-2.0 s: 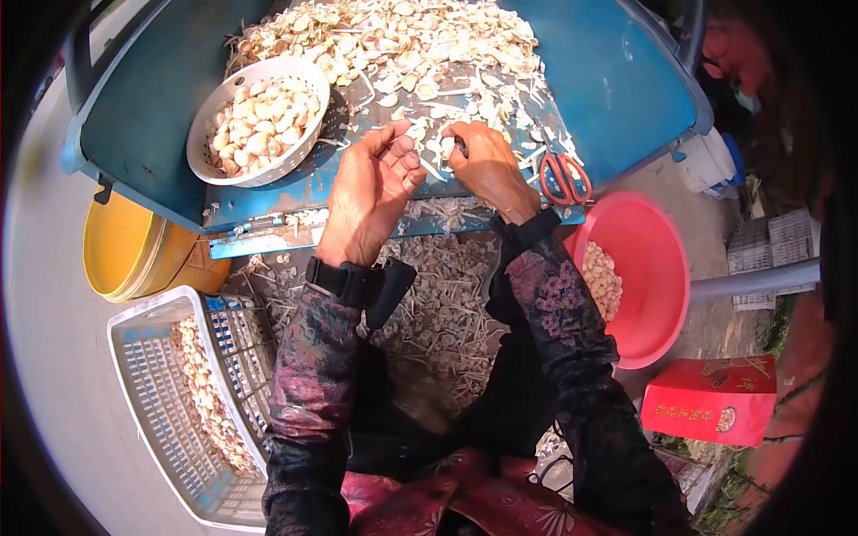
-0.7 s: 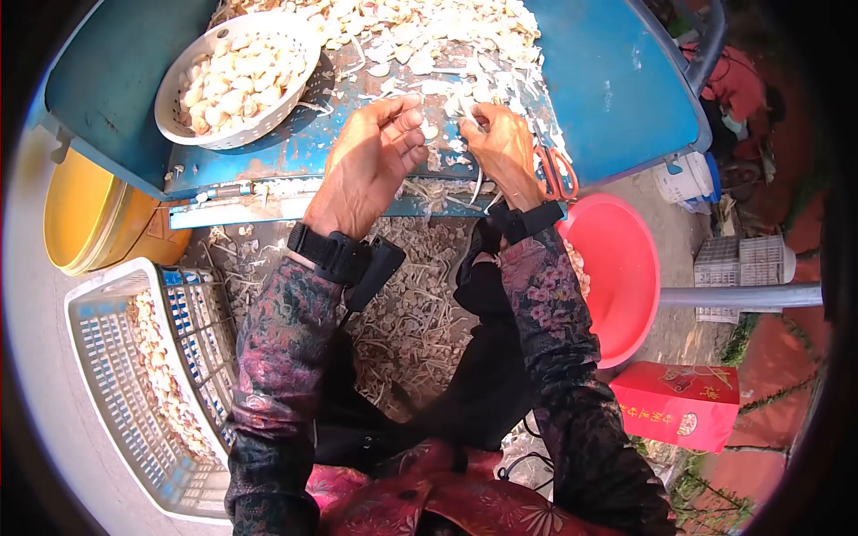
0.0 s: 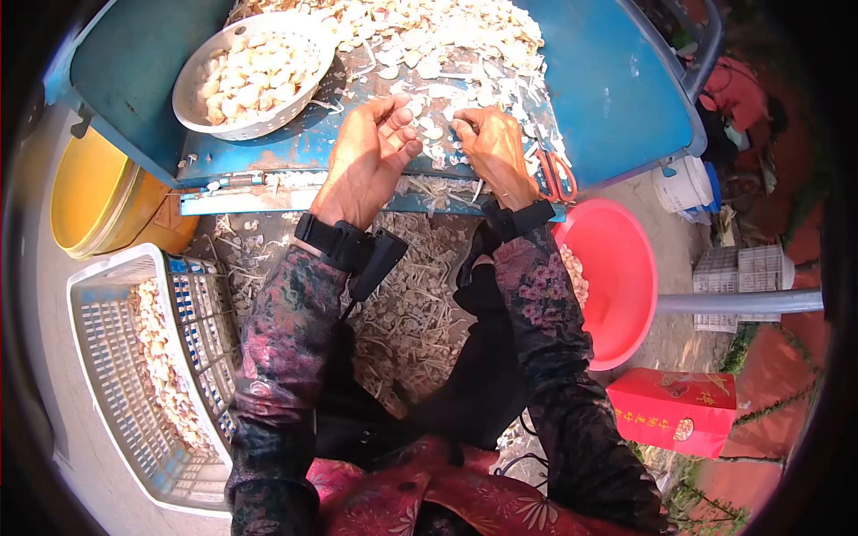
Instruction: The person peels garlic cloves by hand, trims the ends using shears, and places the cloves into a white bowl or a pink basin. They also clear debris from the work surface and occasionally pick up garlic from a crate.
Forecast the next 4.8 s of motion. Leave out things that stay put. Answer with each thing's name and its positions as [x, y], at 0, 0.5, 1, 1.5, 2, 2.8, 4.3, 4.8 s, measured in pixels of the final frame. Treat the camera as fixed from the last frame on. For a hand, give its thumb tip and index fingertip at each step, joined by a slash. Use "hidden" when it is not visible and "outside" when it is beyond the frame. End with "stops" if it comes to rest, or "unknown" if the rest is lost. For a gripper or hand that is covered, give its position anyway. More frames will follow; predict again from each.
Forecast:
handful of garlic cloves: hidden hidden hidden hidden hidden [375, 128] [355, 121] [368, 132]
left hand: [388, 98]/[406, 101] [377, 99]/[400, 101] [369, 105]/[387, 106] [371, 101]/[391, 104] [370, 107]/[391, 107] [363, 103]/[382, 99] [347, 91]/[358, 93] [371, 93]/[384, 92]
right hand: [463, 122]/[462, 118] [457, 114]/[457, 110] [450, 122]/[452, 119] [437, 128]/[431, 115] [442, 119]/[450, 111] [408, 104]/[410, 99] [390, 74]/[395, 71] [679, 532]/[629, 528]

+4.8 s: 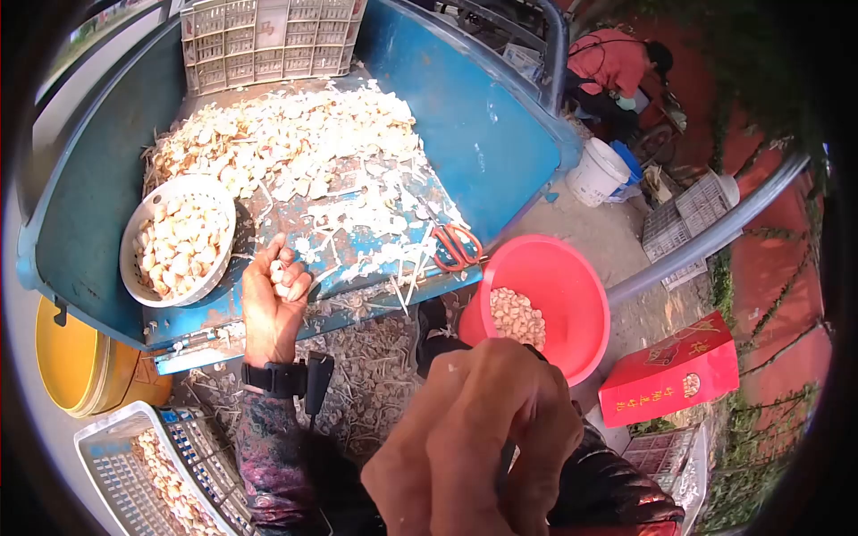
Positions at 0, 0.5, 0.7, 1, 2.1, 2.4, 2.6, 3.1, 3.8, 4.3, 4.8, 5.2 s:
red-handled shears: [450, 241] [450, 241] [450, 241] [450, 241] [450, 241] [450, 241] [437, 231] [447, 253] [404, 297] [439, 275] [434, 285] [415, 294]
handful of garlic cloves: [280, 277] [311, 282] [316, 281] [316, 279] [336, 273] [351, 288] [350, 282] [355, 279] [366, 288] [252, 236] hidden hidden
left hand: [272, 243]/[281, 240] [304, 249]/[312, 241] [309, 249]/[320, 241] [308, 253]/[320, 244] [327, 241]/[344, 243] [343, 254]/[358, 255] [344, 253]/[357, 247] [353, 250]/[358, 256] [370, 264]/[374, 274] [248, 198]/[260, 209] [310, 178]/[302, 180] [324, 210]/[321, 205]
right hand: outside/[428, 530] outside outside [475, 525]/[386, 499] [354, 207]/[346, 203] [361, 264]/[354, 245] [432, 232]/[437, 217] [426, 255]/[434, 241] [396, 305]/[397, 303] [445, 269]/[426, 277] [437, 275]/[427, 276] [423, 296]/[426, 285]

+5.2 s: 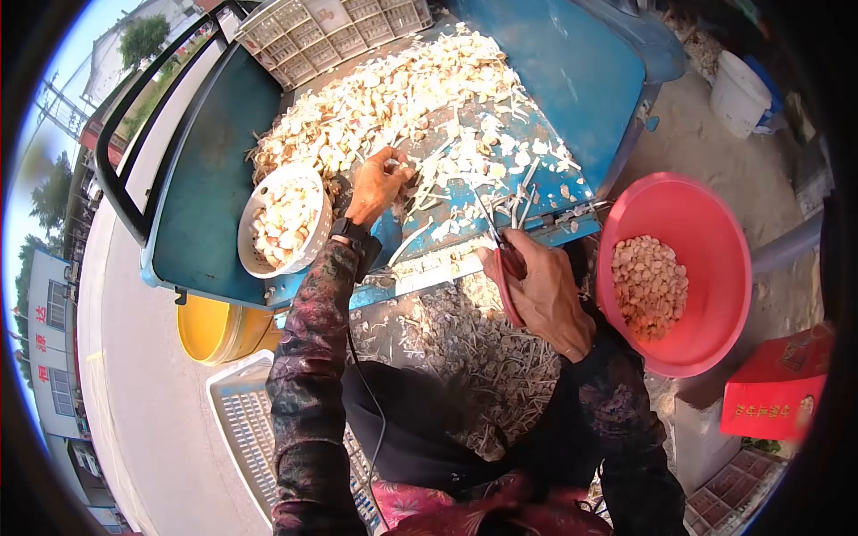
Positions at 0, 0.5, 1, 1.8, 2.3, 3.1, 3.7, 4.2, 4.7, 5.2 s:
red-handled shears: [500, 253] [478, 271] [499, 246] [481, 264] [478, 264] [471, 283] [478, 263] [472, 263] [472, 258] [462, 277]
garlic clove: [395, 166] [430, 229] hidden hidden hidden hidden hidden hidden hidden hidden
garlic clove: hidden hidden hidden hidden hidden [428, 223] [410, 213] hidden hidden hidden
garlic clove: hidden hidden hidden hidden hidden hidden hidden hidden [386, 149] [414, 234]
left hand: [409, 171]/[407, 166] [435, 232]/[431, 218] [386, 163]/[387, 168] [363, 177]/[363, 184] [391, 160]/[378, 162] [418, 215]/[434, 196] [399, 199]/[414, 187] [398, 139]/[394, 133] [392, 151]/[391, 161] [416, 234]/[419, 241]
right hand: [487, 260]/[500, 246] [475, 276]/[484, 251] [485, 252]/[497, 253] [471, 279]/[487, 266] [470, 278]/[484, 263] [462, 288]/[475, 262] [460, 268]/[478, 275] [459, 279]/[471, 270] [462, 277]/[477, 264] [463, 285]/[469, 252]

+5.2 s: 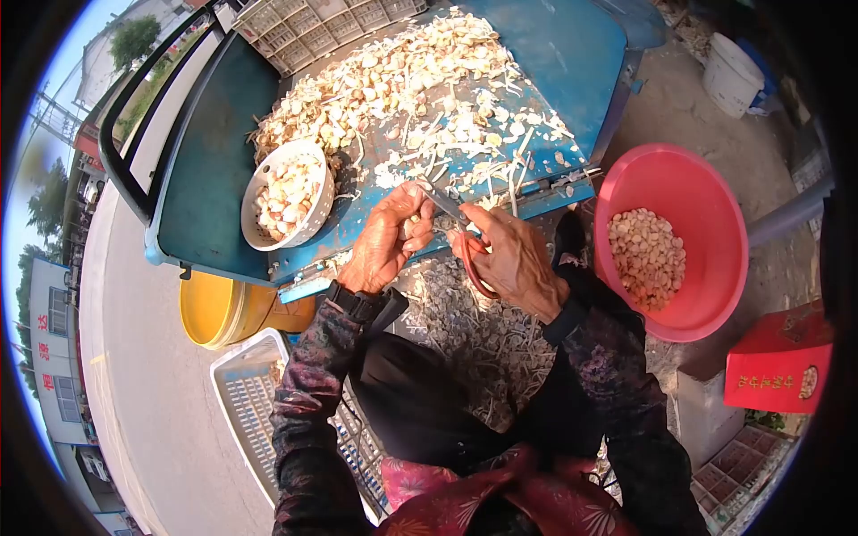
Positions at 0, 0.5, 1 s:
left hand: [418, 194]/[421, 200] [415, 201]/[421, 203] [365, 130]/[362, 128]
right hand: [465, 242]/[469, 211] [454, 244]/[461, 232] [463, 233]/[477, 225]

